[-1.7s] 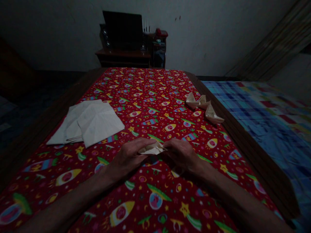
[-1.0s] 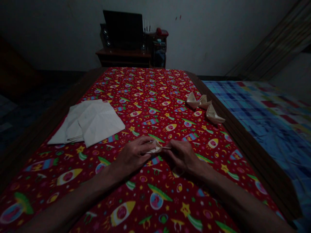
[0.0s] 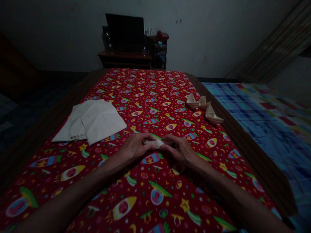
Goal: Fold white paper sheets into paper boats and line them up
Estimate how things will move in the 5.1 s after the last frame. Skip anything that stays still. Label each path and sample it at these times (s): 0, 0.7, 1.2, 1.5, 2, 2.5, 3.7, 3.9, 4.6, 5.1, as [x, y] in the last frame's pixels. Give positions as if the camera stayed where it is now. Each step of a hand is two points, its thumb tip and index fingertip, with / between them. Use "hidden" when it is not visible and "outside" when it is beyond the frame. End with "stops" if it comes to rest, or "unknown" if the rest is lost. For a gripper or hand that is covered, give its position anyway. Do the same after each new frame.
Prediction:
folded white paper boat: [156, 145] [156, 144] [156, 144] [159, 145] [157, 143] [158, 144] [157, 152] [158, 151] [157, 152] [165, 156]
left hand: [154, 145]/[155, 143] [152, 143]/[149, 144] [150, 142]/[153, 135] [155, 151]/[159, 143] [152, 164]/[159, 146] [154, 166]/[161, 149] [154, 153]/[152, 150] [153, 154]/[153, 150] [152, 154]/[156, 149] [159, 152]/[167, 146]
right hand: [162, 146]/[161, 143] [163, 143]/[166, 146] [166, 145]/[167, 145] [168, 143]/[166, 141] [166, 162]/[157, 150] [166, 166]/[158, 152] [167, 151]/[169, 153] [167, 153]/[167, 150] [168, 156]/[166, 156] [171, 150]/[167, 148]

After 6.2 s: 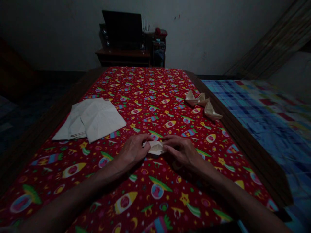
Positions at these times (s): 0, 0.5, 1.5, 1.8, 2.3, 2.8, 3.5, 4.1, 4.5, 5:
folded white paper boat: [155, 148] [156, 147] [156, 155] [156, 155] [156, 155] [156, 156] [155, 150] [160, 150] [159, 149] [157, 149]
left hand: [148, 143]/[153, 141] [151, 144]/[152, 147] [153, 152]/[156, 154] [153, 153]/[156, 154] [155, 152]/[154, 152] [154, 151]/[153, 151] [157, 150]/[158, 139] [157, 156]/[163, 144] [149, 163]/[154, 149] [150, 150]/[148, 150]
right hand: [165, 147]/[162, 148] [166, 145]/[163, 147] [165, 154]/[161, 155] [165, 154]/[161, 156] [164, 153]/[161, 155] [162, 160]/[158, 149] [165, 152]/[165, 152] [166, 150]/[166, 151] [169, 150]/[169, 153] [168, 150]/[168, 146]

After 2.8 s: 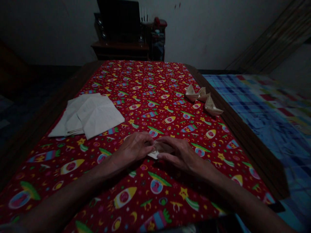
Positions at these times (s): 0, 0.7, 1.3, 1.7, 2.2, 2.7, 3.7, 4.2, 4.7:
folded white paper boat: [155, 152] [155, 146] [159, 146] [158, 145] [157, 145] [157, 145] [158, 130] stops
left hand: [154, 147]/[153, 147] [156, 146]/[158, 135] [156, 152]/[163, 139] [148, 159]/[154, 145] [149, 146]/[147, 146] [154, 148]/[149, 142] [153, 126]/[152, 130] stops
right hand: [161, 156]/[158, 145] [165, 147]/[164, 148] [166, 146]/[165, 146] [168, 146]/[169, 149] [167, 146]/[168, 142] [166, 137]/[165, 138] [170, 132]/[168, 131] [169, 128]/[168, 127] [165, 131]/[166, 132]

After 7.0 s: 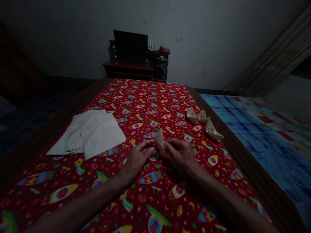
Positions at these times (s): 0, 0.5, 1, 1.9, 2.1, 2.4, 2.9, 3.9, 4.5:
folded white paper boat: [161, 144] [162, 145] [163, 145] [163, 152] [163, 153] [163, 153] [163, 154] [159, 154] [155, 149]
left hand: [157, 148]/[156, 142] [158, 148]/[158, 144] [157, 149]/[159, 142] [162, 152]/[160, 141] [161, 152]/[160, 142] [161, 153]/[160, 143] [161, 155]/[161, 145] [158, 150]/[159, 141] [159, 153]/[157, 144]
right hand: [167, 145]/[163, 149] [166, 144]/[165, 149] [166, 143]/[165, 147] [159, 150]/[156, 154] [159, 151]/[153, 155] [159, 152]/[152, 154] [158, 153]/[152, 155] [163, 153]/[161, 155] [161, 154]/[162, 149]

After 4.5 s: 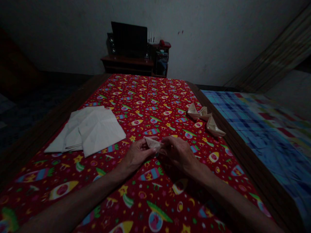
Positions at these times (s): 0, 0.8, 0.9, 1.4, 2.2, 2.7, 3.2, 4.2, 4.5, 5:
folded white paper boat: [155, 146] [160, 144] [160, 146] [160, 148] [158, 146] [157, 144] [158, 154] [162, 149] [164, 151] [164, 153]
left hand: [159, 150]/[157, 141] [151, 141]/[153, 140] [152, 143]/[155, 141] [154, 147]/[159, 146] [154, 144]/[156, 139] [154, 141]/[152, 132] [156, 145]/[155, 135] [159, 149]/[157, 147] [158, 148]/[157, 148] [160, 150]/[157, 150]
right hand: [162, 151]/[163, 146] [174, 145]/[172, 150] [173, 144]/[172, 150] [166, 147]/[166, 148] [165, 146]/[165, 151] [163, 147]/[162, 151] [163, 151]/[160, 153] [164, 148]/[161, 150] [161, 144]/[157, 148] [159, 148]/[157, 151]

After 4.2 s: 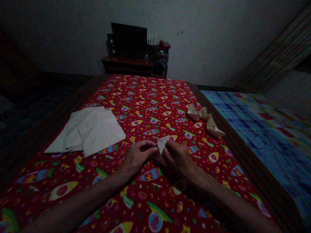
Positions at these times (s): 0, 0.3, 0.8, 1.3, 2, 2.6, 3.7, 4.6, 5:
folded white paper boat: [162, 149] [164, 151] [164, 153] [163, 153] [163, 152] [162, 147] [155, 154] [216, 126] [216, 127]
left hand: [158, 149]/[157, 147] [158, 148]/[157, 148] [160, 150]/[157, 150] [159, 153]/[157, 151] [158, 159]/[158, 150] [156, 150]/[157, 148] [154, 155]/[156, 152] [156, 150]/[159, 149] [156, 151]/[159, 150]
right hand: [164, 148]/[161, 151] [161, 144]/[157, 148] [159, 149]/[157, 151] [159, 148]/[157, 152] [160, 147]/[156, 151] [165, 147]/[159, 146] [160, 155]/[153, 152] [223, 122]/[219, 123] [220, 122]/[216, 123]

